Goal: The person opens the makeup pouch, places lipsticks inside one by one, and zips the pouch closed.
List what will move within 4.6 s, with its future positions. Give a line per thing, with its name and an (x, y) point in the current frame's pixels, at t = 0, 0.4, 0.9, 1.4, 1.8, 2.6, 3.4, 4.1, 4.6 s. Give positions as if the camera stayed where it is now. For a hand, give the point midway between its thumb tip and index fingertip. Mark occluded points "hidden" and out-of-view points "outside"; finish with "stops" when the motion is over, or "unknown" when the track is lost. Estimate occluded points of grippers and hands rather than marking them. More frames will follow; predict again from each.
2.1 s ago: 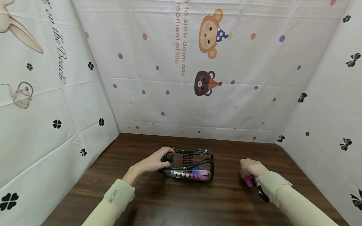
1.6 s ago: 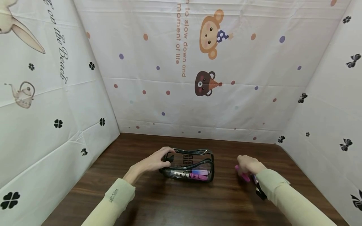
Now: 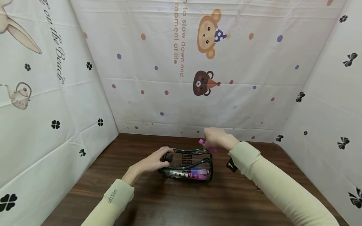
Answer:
magenta lipstick: (207, 146) (194, 149) (181, 156) (180, 162) (179, 168) stops
pink lipstick with blue cap: hidden hidden (256, 171) (256, 171) (256, 174) (257, 180) (241, 173) (234, 159) (223, 149)
right hand: (209, 150) (195, 150) (181, 157) (182, 155) (214, 145) (257, 172) (244, 171) (235, 159) (225, 150)

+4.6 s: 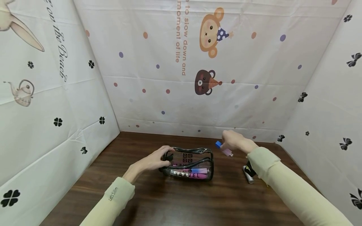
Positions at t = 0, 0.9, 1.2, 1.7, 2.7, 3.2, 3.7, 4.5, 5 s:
pink lipstick with blue cap: (225, 149) (198, 152) (195, 155) (195, 171) stops
silver lipstick: (248, 175) (248, 175) (248, 175) (248, 175) (235, 175) (242, 172) (241, 162) (231, 152) (220, 149)
right hand: (226, 149) (200, 153) (199, 157) (208, 149) (233, 172) (241, 169) (242, 161) (231, 152) (220, 148)

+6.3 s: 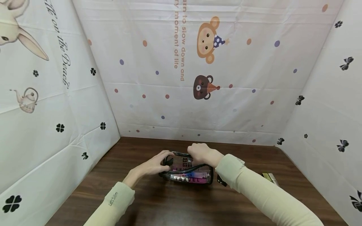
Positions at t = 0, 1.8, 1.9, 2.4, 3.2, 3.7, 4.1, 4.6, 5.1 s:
black and gold lipstick: (267, 178) hidden (265, 182) (254, 177) (243, 169) (238, 165) (232, 162) (224, 156) (214, 151)

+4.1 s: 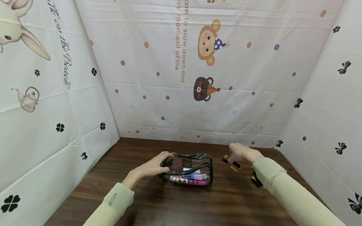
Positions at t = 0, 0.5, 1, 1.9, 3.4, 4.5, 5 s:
black and gold lipstick: (232, 163) (223, 157) (213, 152) (188, 157) (180, 175) stops
right hand: (233, 163) (225, 157) (215, 153) (188, 160) (219, 152) unknown

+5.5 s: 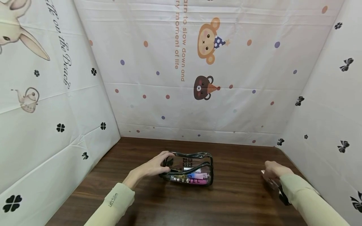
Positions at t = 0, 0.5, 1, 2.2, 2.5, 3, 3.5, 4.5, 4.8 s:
shiny rose-gold lipstick: (270, 178) (259, 171) (249, 164) (220, 151) (208, 149) (186, 159) (181, 164) (185, 168) (185, 168)
right hand: (272, 177) (261, 170) (251, 165) (223, 154) (212, 151) (189, 161) (186, 166) (216, 172) (216, 174)

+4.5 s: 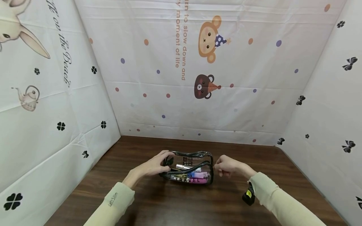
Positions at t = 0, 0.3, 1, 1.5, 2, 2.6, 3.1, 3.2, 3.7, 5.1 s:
left hand: (173, 164) (173, 164) (173, 163) (173, 163) (179, 164) (181, 172) stops
right hand: (217, 172) (217, 173) (217, 174) (219, 175) (217, 171) (217, 170) (216, 163) (216, 162) (215, 161) (209, 158)

